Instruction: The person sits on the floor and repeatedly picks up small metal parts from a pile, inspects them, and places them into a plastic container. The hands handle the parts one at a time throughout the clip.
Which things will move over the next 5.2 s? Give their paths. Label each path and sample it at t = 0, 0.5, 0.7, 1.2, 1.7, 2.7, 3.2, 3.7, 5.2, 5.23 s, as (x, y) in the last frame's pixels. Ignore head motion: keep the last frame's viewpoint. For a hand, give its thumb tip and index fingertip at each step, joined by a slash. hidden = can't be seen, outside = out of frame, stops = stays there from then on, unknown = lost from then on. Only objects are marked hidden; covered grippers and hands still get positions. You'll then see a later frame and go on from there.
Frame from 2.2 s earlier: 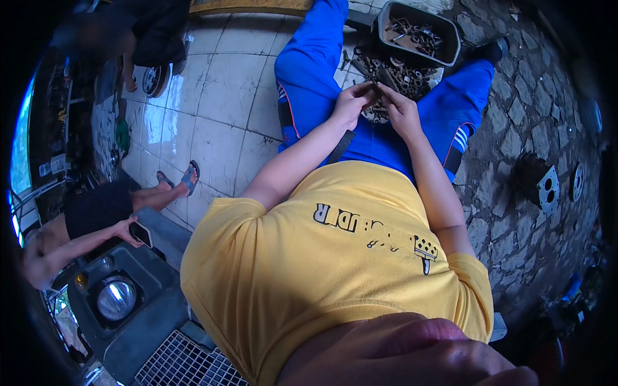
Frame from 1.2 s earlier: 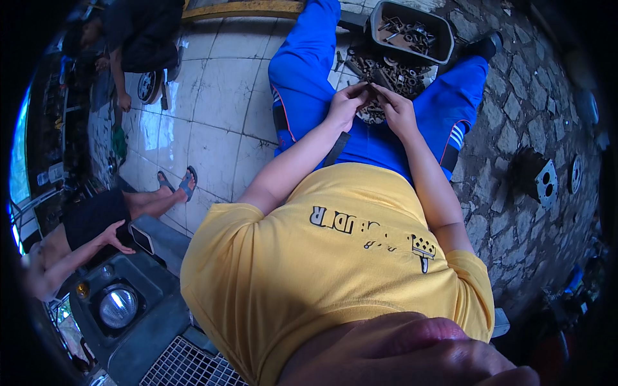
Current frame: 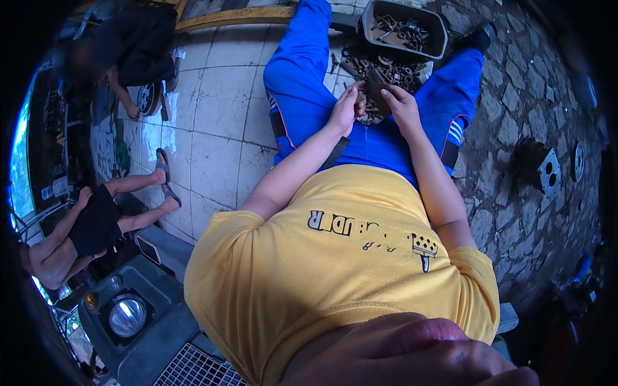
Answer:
dark brown piece of sandpaper: (378, 91) (365, 93) (366, 95) (366, 95) (379, 93) (371, 91) (372, 87) (375, 95) (369, 98) (370, 97)
left hand: (353, 89)/(364, 85) (358, 91)/(365, 84) (355, 92)/(360, 83) (356, 91)/(356, 79) (358, 92)/(366, 88) (360, 94)/(360, 81) (362, 94)/(360, 88) (361, 88)/(365, 84) (362, 98)/(362, 81) (362, 97)/(362, 81)
right hand: (381, 92)/(379, 87) (370, 99)/(366, 88) (372, 100)/(367, 92) (372, 99)/(367, 89) (388, 88)/(382, 86) (378, 94)/(372, 87) (377, 95)/(373, 89) (375, 96)/(371, 91) (379, 110)/(372, 98) (379, 109)/(372, 96)

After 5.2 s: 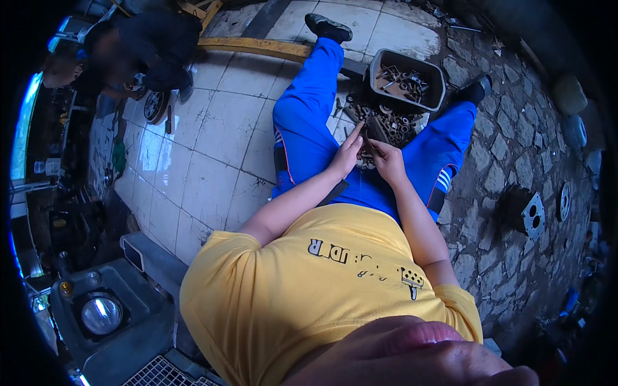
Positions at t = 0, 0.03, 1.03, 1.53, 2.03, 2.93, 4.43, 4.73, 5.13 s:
dark brown piece of sandpaper: (367, 141) (368, 141) (370, 132) (381, 131) (380, 121) (367, 117) (375, 117) (370, 122) (368, 119)
small rusty metal bolt: (362, 134) (364, 134) (360, 131) (359, 130) (366, 119) (360, 117) stops
left hand: (361, 140)/(362, 125) (361, 140)/(362, 124) (364, 133)/(367, 119) (357, 129)/(361, 123) (367, 115)/(370, 116) (362, 115)/(366, 116) (368, 115)/(362, 107) (364, 114)/(362, 106) (360, 112)/(362, 112)
right hand: (375, 153)/(371, 141) (375, 152)/(371, 140) (378, 146)/(373, 135) (389, 140)/(387, 131) (390, 131)/(385, 112) (380, 128)/(375, 109) (376, 120)/(370, 117) stops

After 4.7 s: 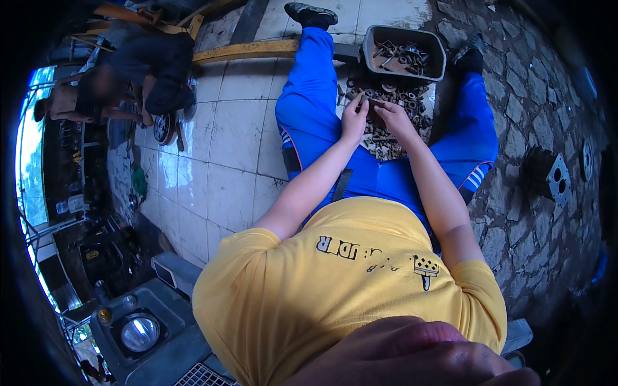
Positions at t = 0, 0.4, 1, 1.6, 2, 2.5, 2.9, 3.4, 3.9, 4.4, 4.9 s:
left hand: (366, 101)/(363, 93) (361, 100)/(364, 99) (365, 102)/(364, 102) (363, 100)/(364, 101) (361, 97)/(364, 98) (358, 96)/(366, 100) (357, 97)/(365, 101) stops

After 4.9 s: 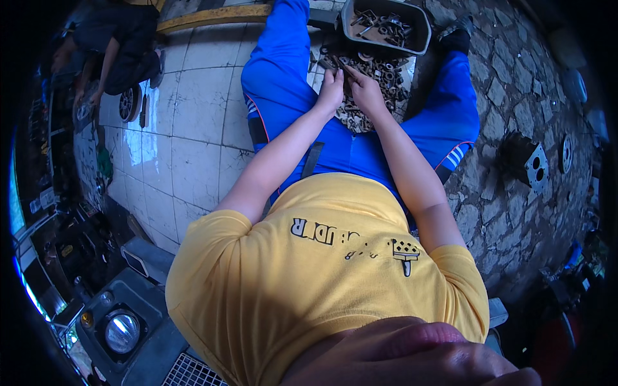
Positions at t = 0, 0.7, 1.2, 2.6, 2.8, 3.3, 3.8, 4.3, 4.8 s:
dark brown piece of sandpaper: (346, 74) (353, 75) (359, 77) (350, 72) (351, 75) (350, 73) (348, 71) (355, 77) (357, 74)
small rusty metal bolt: (337, 70) (343, 72) (349, 73) (339, 71) (338, 72) (335, 71) (334, 70) (343, 70) (334, 69)
left hand: (337, 71)/(341, 73) (347, 72)/(341, 69) (353, 73)/(345, 70) (344, 72)/(342, 70) (342, 72)/(341, 70) (340, 69)/(339, 69) (336, 64)/(341, 68) (337, 64)/(342, 69) (332, 65)/(340, 69)
right hand: (351, 81)/(348, 68) (356, 75)/(351, 65) (359, 72)/(354, 67) (357, 75)/(354, 65) (356, 77)/(353, 67) (356, 76)/(353, 67) (356, 76)/(354, 69) (359, 73)/(357, 66) (362, 73)/(359, 64)

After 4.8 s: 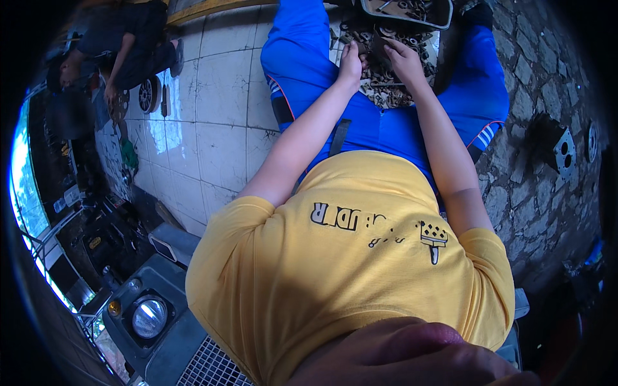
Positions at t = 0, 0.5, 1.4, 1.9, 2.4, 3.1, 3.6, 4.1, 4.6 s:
dark brown piece of sandpaper: (380, 48) (375, 51) (369, 44) (376, 45) (381, 38) (373, 46) (364, 44) (372, 53) (363, 41)
right hand: (384, 47)/(381, 39) (383, 47)/(379, 38) (377, 50)/(371, 40) (380, 49)/(376, 41) (389, 45)/(385, 38) (376, 46)/(371, 39) (374, 51)/(366, 35) (378, 56)/(371, 40) (377, 54)/(370, 39)

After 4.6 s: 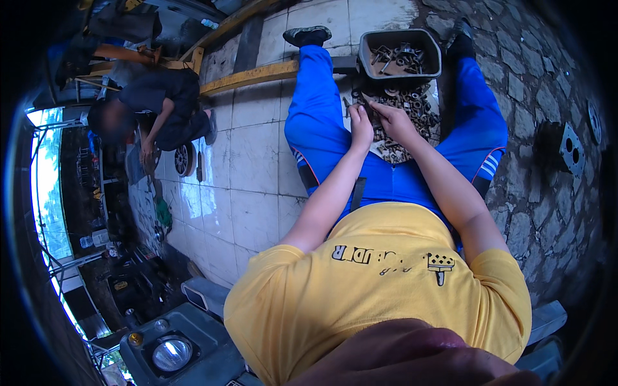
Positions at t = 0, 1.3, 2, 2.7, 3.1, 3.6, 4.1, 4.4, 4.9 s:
dark brown piece of sandpaper: (371, 105) (381, 113) (376, 110) (381, 108) (384, 100) (386, 113) (377, 122) (371, 117) (370, 113)
left hand: (359, 105)/(363, 105) (353, 107)/(356, 109) (357, 105)/(361, 109) (370, 105)/(362, 99) (376, 105)/(370, 101) (373, 108)/(369, 102) (366, 107)/(364, 102) (359, 108)/(359, 105) (359, 105)/(363, 107)
right hand: (384, 115)/(376, 103) (392, 115)/(384, 105) (388, 115)/(380, 104) (386, 112)/(380, 102) (389, 105)/(383, 95) (388, 109)/(383, 102) (381, 116)/(377, 110) (376, 117)/(371, 109) (365, 112)/(367, 105)

